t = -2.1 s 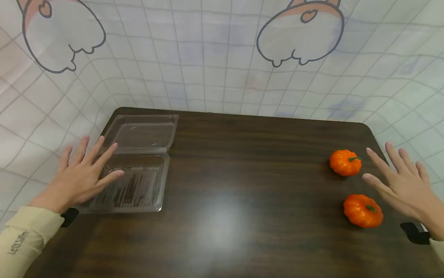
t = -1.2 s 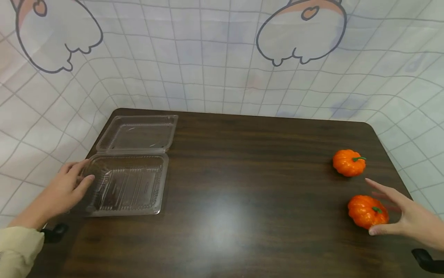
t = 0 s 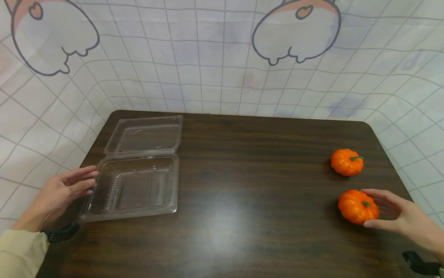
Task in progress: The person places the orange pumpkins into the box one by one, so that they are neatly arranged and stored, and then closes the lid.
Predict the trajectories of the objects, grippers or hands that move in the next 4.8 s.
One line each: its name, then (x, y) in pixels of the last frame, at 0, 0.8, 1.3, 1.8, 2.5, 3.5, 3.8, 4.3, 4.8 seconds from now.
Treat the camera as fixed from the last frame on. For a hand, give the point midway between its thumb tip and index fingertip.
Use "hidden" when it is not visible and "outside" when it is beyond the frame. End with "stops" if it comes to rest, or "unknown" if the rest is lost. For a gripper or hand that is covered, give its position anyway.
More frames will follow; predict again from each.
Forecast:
clear plastic clamshell box: (139, 168) (158, 167) (172, 167) (185, 167) (207, 166) (230, 166) (234, 167) stops
small orange pumpkin: (358, 207) (339, 182) (318, 166) (292, 160) (255, 154) (220, 167) (216, 171) (215, 179) (215, 180)
left hand: (100, 173) (122, 172) (135, 172) (149, 170) (170, 166) (192, 167) stops
right hand: (357, 202) (339, 179) (322, 166) (295, 159) (259, 153) (222, 165) (216, 169) (214, 176) (215, 176)

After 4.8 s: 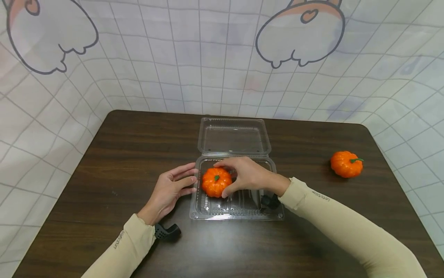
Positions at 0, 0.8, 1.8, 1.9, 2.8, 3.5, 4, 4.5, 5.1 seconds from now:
right hand: (217, 178) (253, 160) (305, 146) (309, 145) (346, 144) (359, 151) (359, 158) (352, 164) (350, 166)

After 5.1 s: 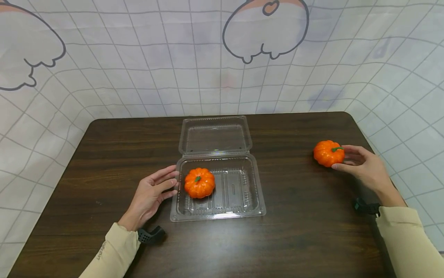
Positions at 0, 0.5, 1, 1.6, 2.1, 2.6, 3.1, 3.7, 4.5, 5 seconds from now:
small orange pumpkin: (329, 154) (326, 152) (325, 152) (317, 146) (298, 144) (277, 148) (259, 155) (242, 164) (232, 175) (230, 179)
right hand: (333, 156) (331, 156) (331, 155) (323, 150) (307, 148) (286, 150) (268, 157) (250, 165) (239, 173) (235, 176)

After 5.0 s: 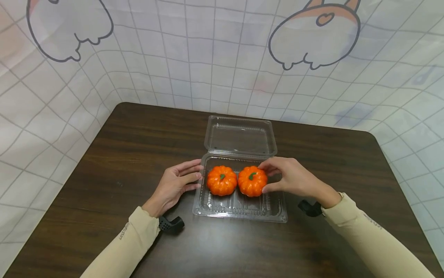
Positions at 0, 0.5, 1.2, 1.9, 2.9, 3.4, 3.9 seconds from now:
right hand: (258, 179) (258, 180) (269, 162) (281, 130) (272, 131) (269, 128) (271, 120)

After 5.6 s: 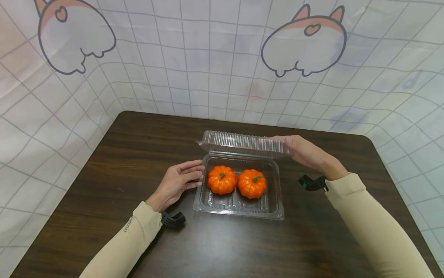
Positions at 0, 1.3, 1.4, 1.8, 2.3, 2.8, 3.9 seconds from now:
left hand: (202, 166) (201, 167) (201, 167) (199, 170) (200, 201) (200, 206) (198, 206)

